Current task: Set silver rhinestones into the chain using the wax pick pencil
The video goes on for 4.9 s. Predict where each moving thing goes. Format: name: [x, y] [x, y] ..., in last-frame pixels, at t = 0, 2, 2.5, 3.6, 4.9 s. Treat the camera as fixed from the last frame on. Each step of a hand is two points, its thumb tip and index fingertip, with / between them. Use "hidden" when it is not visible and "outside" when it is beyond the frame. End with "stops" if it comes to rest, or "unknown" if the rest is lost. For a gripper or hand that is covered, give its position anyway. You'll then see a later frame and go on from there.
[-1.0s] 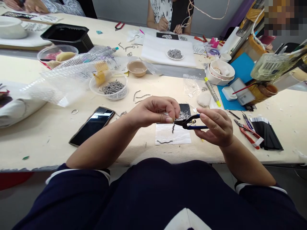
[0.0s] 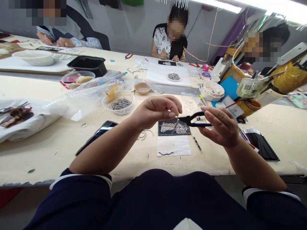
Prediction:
blue-handled pliers: [191, 119] outside outside outside [221, 141]
silver rhinestone chain: [175, 126] outside outside outside hidden

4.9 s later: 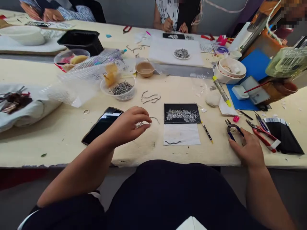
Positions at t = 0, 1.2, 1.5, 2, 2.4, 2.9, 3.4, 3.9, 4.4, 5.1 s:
blue-handled pliers: [233, 130] [234, 131] [229, 121] stops
silver rhinestone chain: [173, 142] [173, 142] [174, 142] [173, 143] [184, 123] [173, 127] [171, 127] [173, 127] [174, 128] [175, 129]
yellow-tipped wax pick pencil: [207, 132] [207, 132] [207, 132] [207, 132] [207, 131] [223, 127] [238, 140] [241, 129] [218, 131] [184, 134]
left hand: [150, 123]/[151, 125] [162, 141]/[162, 144] [167, 135]/[166, 139] [166, 139]/[165, 144] [180, 123]/[178, 127] [165, 127]/[163, 130] [164, 130]/[161, 131] stops
right hand: [230, 138]/[237, 128] [231, 139]/[239, 126] [232, 142]/[240, 127] [218, 139]/[219, 130] [206, 133]/[207, 125] [223, 131]/[215, 127] [229, 140]/[229, 142] [231, 131]/[234, 124] unknown

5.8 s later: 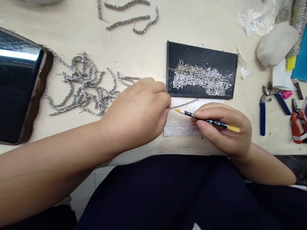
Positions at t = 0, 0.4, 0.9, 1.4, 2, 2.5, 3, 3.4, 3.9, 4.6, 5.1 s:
right hand: [194, 125]/[190, 120] [193, 121]/[190, 114] [193, 123]/[189, 117] [194, 122]/[191, 115] [194, 119]/[191, 113] [196, 119]/[192, 113] [194, 120]/[191, 114] [194, 122]/[190, 116] [193, 122]/[189, 116] [194, 121]/[189, 116] [195, 120]/[191, 115]

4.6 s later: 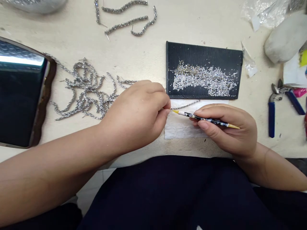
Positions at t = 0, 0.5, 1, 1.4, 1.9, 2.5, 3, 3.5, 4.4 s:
yellow-tipped wax pick pencil: [206, 119] [208, 118] [211, 119] outside outside outside [280, 174] outside outside
white folded tissue: [294, 75] [294, 75] [294, 75] [294, 75] [283, 61] outside [264, 134] outside [284, 183]
left hand: [166, 108]/[163, 114] [166, 107]/[163, 113] [169, 106]/[163, 113] [169, 108]/[160, 111] [162, 108]/[157, 101] [180, 125]/[177, 114] [279, 162]/[233, 131] outside/[262, 167] outside/[277, 191]
right hand: [195, 124]/[189, 119] [196, 123]/[191, 118] [199, 124]/[196, 119] [285, 115]/[296, 101] [273, 78]/[284, 61] outside [256, 170]/[263, 189] [289, 215]/outside outside/[295, 177]

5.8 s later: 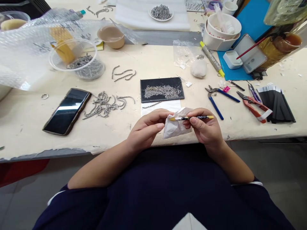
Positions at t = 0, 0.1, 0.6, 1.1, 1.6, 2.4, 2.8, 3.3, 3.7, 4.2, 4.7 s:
yellow-tipped wax pick pencil: [192, 118] [193, 119] [189, 122] [190, 131] [193, 134] [192, 132] [189, 133] [191, 140] [207, 124] [200, 131] [235, 128]
white folded tissue: [176, 124] [177, 125] [182, 131] [181, 134] [178, 137] [179, 137] [178, 135] [181, 141] [174, 124] [186, 135] [212, 87]
left hand: [168, 125]/[172, 116] [169, 127]/[174, 118] [173, 131]/[174, 128] [170, 133]/[174, 133] [164, 131]/[166, 129] [167, 133]/[174, 128] [169, 132]/[170, 131] [168, 133]/[166, 132] [158, 126]/[157, 121] [173, 129]/[183, 129] unknown
right hand: [189, 119]/[188, 116] [191, 119]/[189, 117] [188, 122]/[185, 121] [186, 138]/[190, 133] [193, 140]/[194, 137] [187, 138]/[191, 131] [185, 140]/[186, 135] [192, 147]/[188, 149] [205, 129]/[210, 122] [195, 137]/[200, 131] [228, 131]/[238, 128]

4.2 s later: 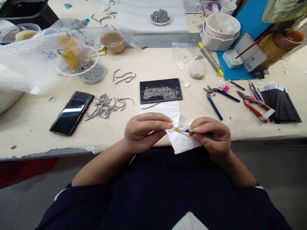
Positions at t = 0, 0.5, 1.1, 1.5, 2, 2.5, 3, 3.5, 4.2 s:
yellow-tipped wax pick pencil: [196, 132] [230, 128] [254, 128] [246, 123] [210, 108] [154, 92] [157, 95] [157, 94] [159, 97]
white folded tissue: [182, 135] [209, 87] [230, 51] [220, 57] stops
right hand: [191, 137]/[194, 131] [224, 131]/[233, 128] [249, 128]/[256, 127] [240, 123]/[243, 120] [204, 114]/[205, 104] [155, 101]/[144, 89] [155, 101]/[148, 95] [156, 98]/[148, 94] [160, 102]/[152, 95]

